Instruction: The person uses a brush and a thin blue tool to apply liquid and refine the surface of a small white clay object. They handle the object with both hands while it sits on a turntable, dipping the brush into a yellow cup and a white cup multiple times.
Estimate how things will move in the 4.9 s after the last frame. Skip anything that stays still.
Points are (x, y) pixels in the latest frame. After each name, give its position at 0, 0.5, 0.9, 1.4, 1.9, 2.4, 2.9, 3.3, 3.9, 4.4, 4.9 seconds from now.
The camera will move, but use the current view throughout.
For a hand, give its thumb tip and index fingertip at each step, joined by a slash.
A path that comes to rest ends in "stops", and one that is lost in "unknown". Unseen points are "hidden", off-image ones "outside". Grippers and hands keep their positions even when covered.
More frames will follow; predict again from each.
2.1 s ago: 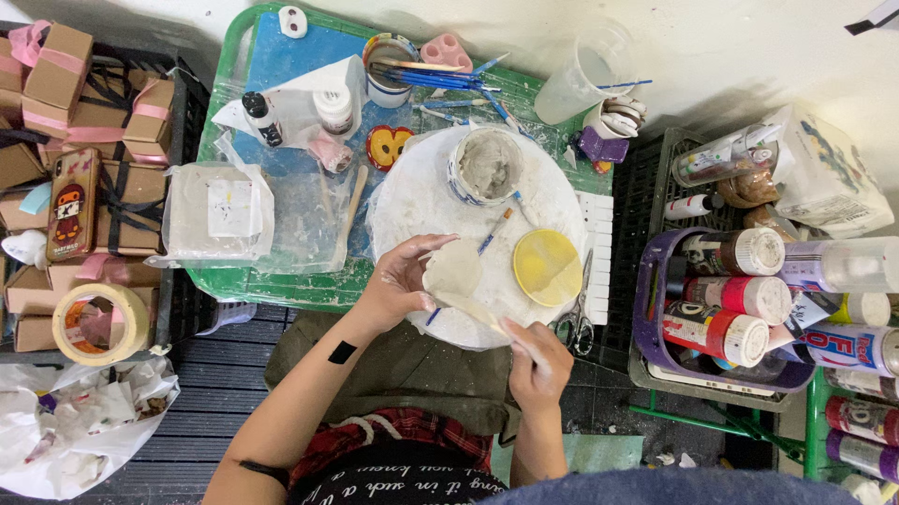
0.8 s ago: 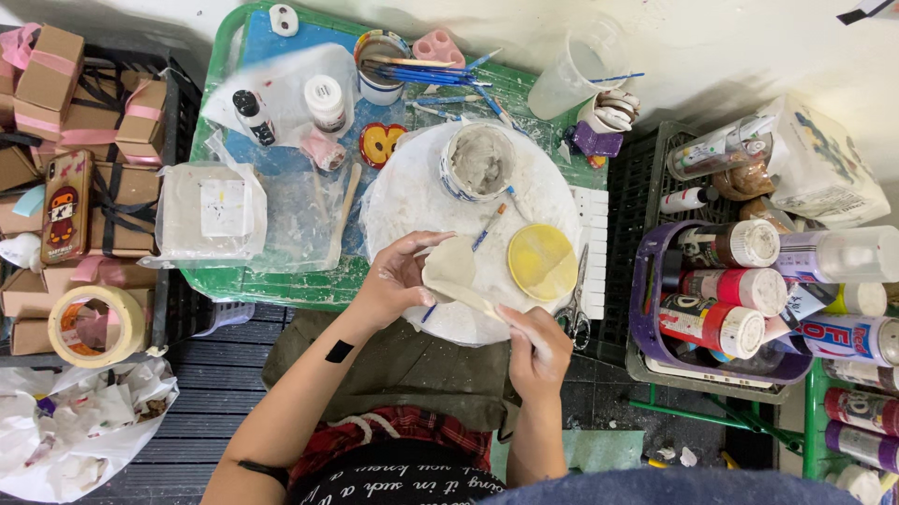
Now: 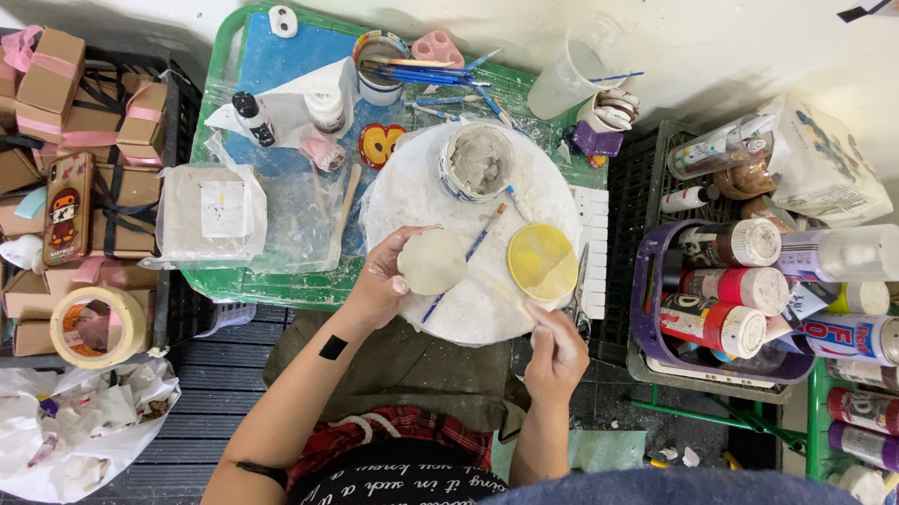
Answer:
small white clay piece: (431, 261) (424, 259) (424, 260) (426, 267) (433, 279) (431, 276) (429, 271) (430, 272) (435, 277) (426, 265) (425, 265)
flat cream-colored sculpting knife: (517, 302) (506, 290) (488, 279) (502, 300) (510, 288) (504, 288) (501, 304) (534, 212) (524, 201) (523, 272) (514, 279)
left hand: (404, 285)/(434, 233) (378, 268)/(435, 234) (378, 264)/(436, 237) (382, 272)/(440, 242) (395, 285)/(443, 254) (386, 275)/(451, 257) (382, 267)/(449, 249) (386, 271)/(445, 249) (393, 276)/(451, 257) (376, 248)/(441, 243) (376, 249)/(441, 243)
right hand: (541, 326)/(534, 308) (527, 312)/(520, 291) (519, 302)/(510, 287) (533, 307)/(515, 300) (541, 296)/(525, 287) (542, 305)/(534, 294) (540, 314)/(530, 310) (569, 238)/(566, 224) (553, 211)/(550, 203) (572, 283)/(560, 282) (548, 293)/(542, 288)

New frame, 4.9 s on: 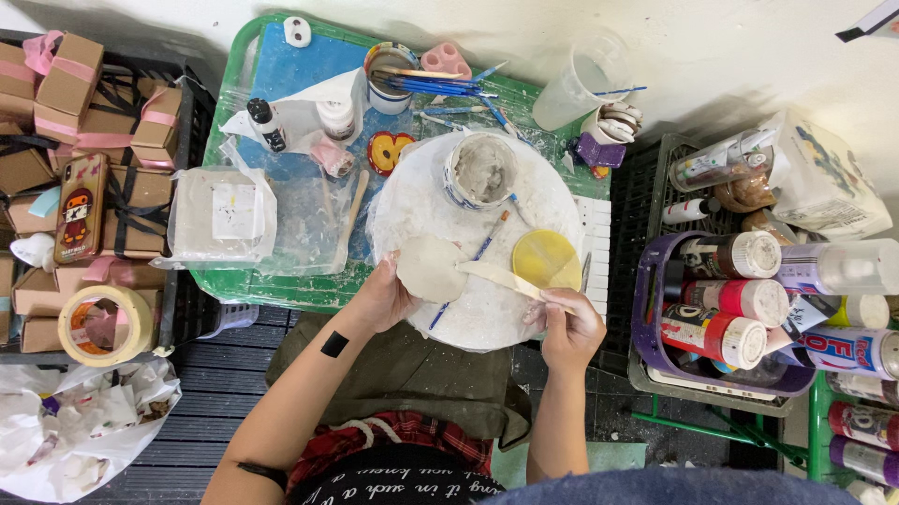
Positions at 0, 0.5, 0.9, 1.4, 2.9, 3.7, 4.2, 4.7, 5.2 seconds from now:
flat cream-colored sculpting knife: (518, 285) (513, 281) (513, 311) (508, 271) (479, 283) (507, 290) (485, 288) (490, 306) (476, 294)
left hand: (384, 253)/(448, 249) (387, 256)/(447, 252) (380, 251)/(439, 244) (389, 258)/(444, 257) (397, 264)/(437, 240) (403, 271)/(442, 244) (426, 296)/(439, 237) stops
right hand: (552, 300)/(547, 294) (548, 298)/(543, 291) (557, 324)/(548, 319) (545, 290)/(538, 282) (515, 311)/(510, 295) (536, 309)/(531, 302) (511, 315)/(509, 296) (526, 322)/(520, 310) (507, 315)/(500, 302)

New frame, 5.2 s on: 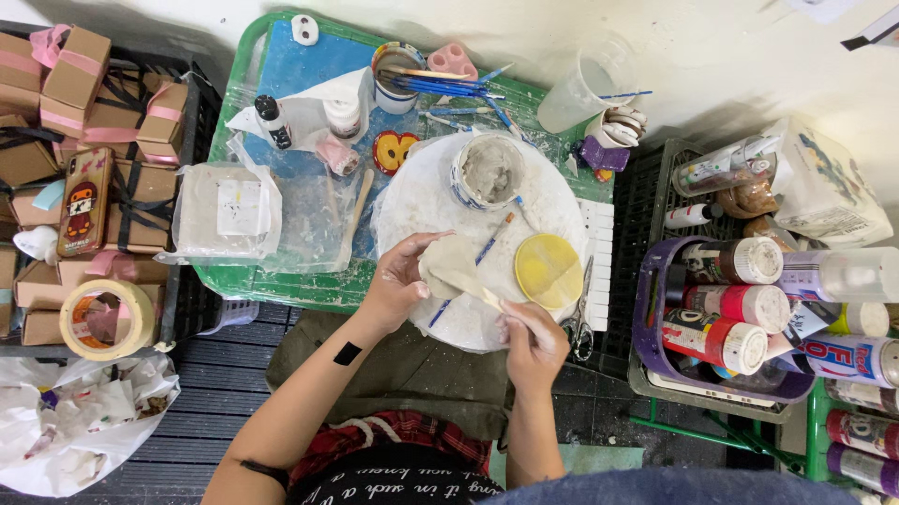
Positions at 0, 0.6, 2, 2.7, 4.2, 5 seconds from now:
small white clay piece: (448, 264) (447, 262) (464, 285) (472, 290) (479, 308) (481, 310)
flat cream-colored sculpting knife: (482, 293) (544, 241) (525, 198) stops
left hand: (428, 289)/(447, 236) (423, 280)/(447, 236) (472, 332)/(458, 223) (475, 332)/(476, 252) (474, 345)/(492, 272) (475, 351)/(493, 275)
right hand: (512, 315)/(505, 302) (576, 272)/(573, 258) (477, 310)/(508, 243) (491, 316)/(512, 246) (546, 339)/(564, 271) (569, 345)/(581, 271)

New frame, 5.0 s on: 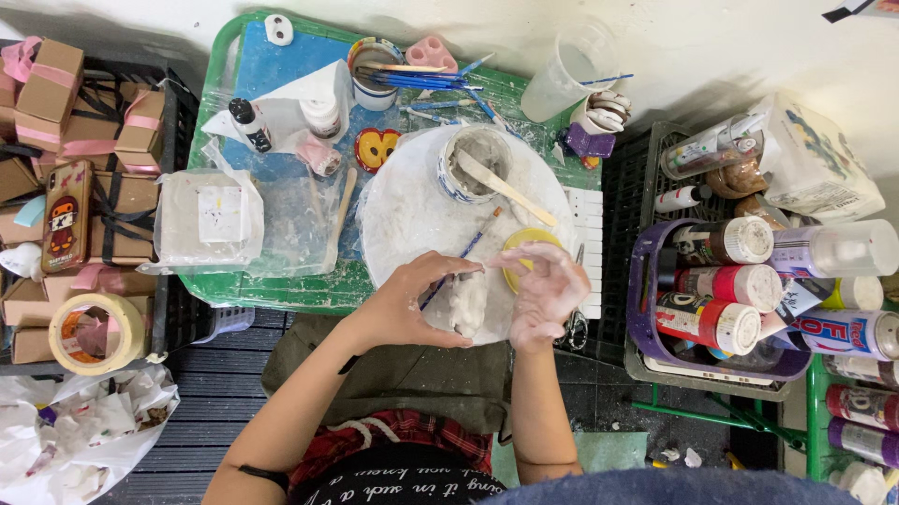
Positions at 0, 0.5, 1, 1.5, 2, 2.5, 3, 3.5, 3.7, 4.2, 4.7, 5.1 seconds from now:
left hand: (464, 345)/(478, 267) (465, 347)/(480, 268) (468, 342)/(478, 264) (469, 340)/(476, 264) (471, 344)/(479, 266) (470, 340)/(477, 259) (471, 337)/(475, 260) (471, 335)/(474, 257) (471, 333)/(474, 256) (471, 334)/(472, 255) stops
right hand: (557, 335)/(567, 259) (553, 358)/(568, 282) (542, 382)/(566, 309) (538, 389)/(565, 315) (532, 392)/(563, 326) (562, 327)/(566, 292) (515, 323)/(512, 302) (519, 342)/(513, 315) (537, 338)/(535, 313) (519, 332)/(526, 307) (517, 338)/(520, 314) (515, 329)/(515, 313)

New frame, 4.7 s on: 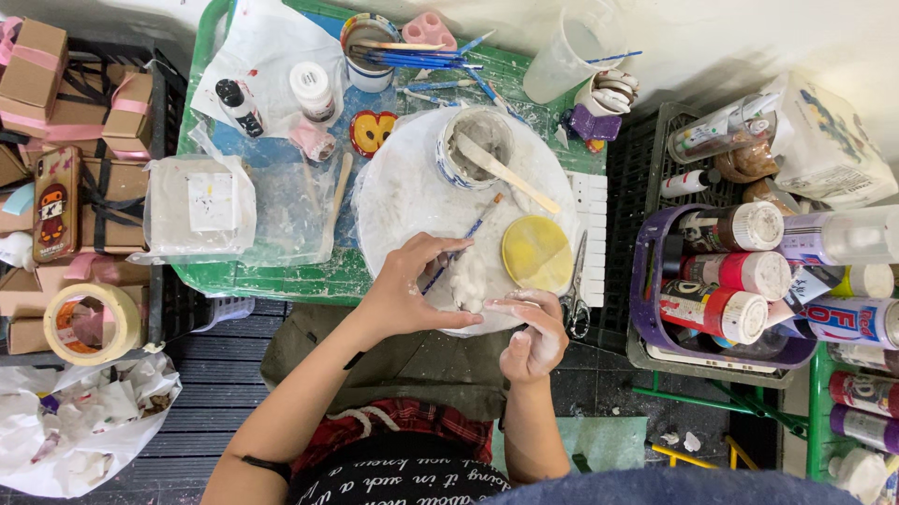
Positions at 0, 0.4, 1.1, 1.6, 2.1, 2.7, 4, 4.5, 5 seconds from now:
small white clay piece: (468, 282) (469, 279) (468, 281) (455, 269) (454, 270) (452, 266) (452, 234) (456, 249) (455, 252)
left hand: (474, 322)/(470, 243) (474, 321)/(469, 240) (474, 325)/(471, 241) (466, 315)/(457, 228) (464, 318)/(458, 233) (468, 312)/(453, 228) (453, 259)/(459, 210) (454, 267)/(462, 217) (456, 284)/(462, 221)
right hand: (519, 331)/(522, 306) (517, 322)/(516, 306) (513, 307)/(489, 281) (556, 299)/(537, 288) (475, 308)/(502, 265) (471, 299)/(490, 248) (503, 273)/(513, 263) (465, 286)/(485, 258) (465, 290)/(487, 261)

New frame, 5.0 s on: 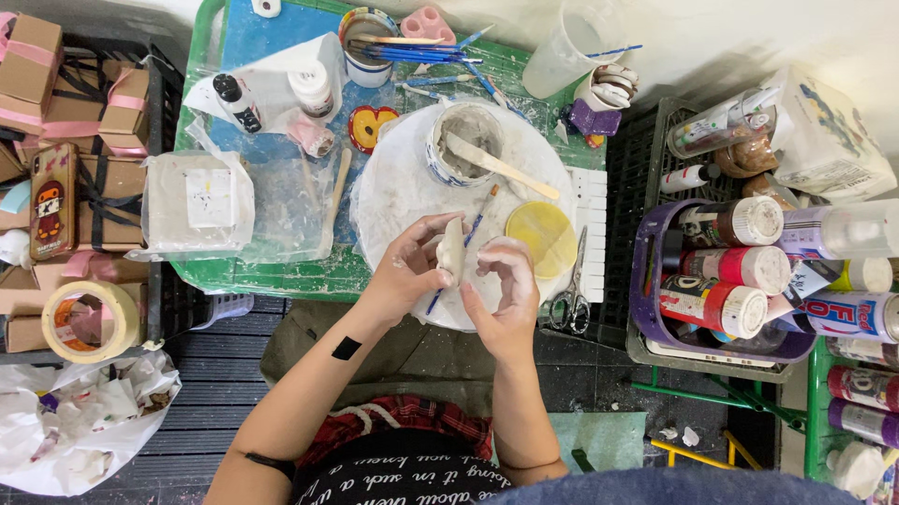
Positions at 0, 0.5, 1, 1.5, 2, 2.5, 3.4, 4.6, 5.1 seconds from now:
small white clay piece: (451, 248) (443, 239) (445, 243) (441, 245) (436, 239) (440, 241) (436, 239) (421, 229) (414, 228)
left hand: (453, 280)/(459, 217) (428, 253)/(449, 214) (438, 262)/(449, 214) (428, 260)/(449, 217) (416, 246)/(444, 218) (439, 271)/(438, 209) (413, 252)/(442, 214) (375, 216)/(435, 207) (362, 210)/(438, 209)
right hand: (462, 286)/(483, 257) (484, 276)/(478, 270) (454, 276)/(474, 250) (471, 275)/(486, 251) (499, 284)/(497, 270) (487, 300)/(515, 275) (506, 280)/(534, 253) (522, 271)/(522, 269) (485, 266)/(496, 244)

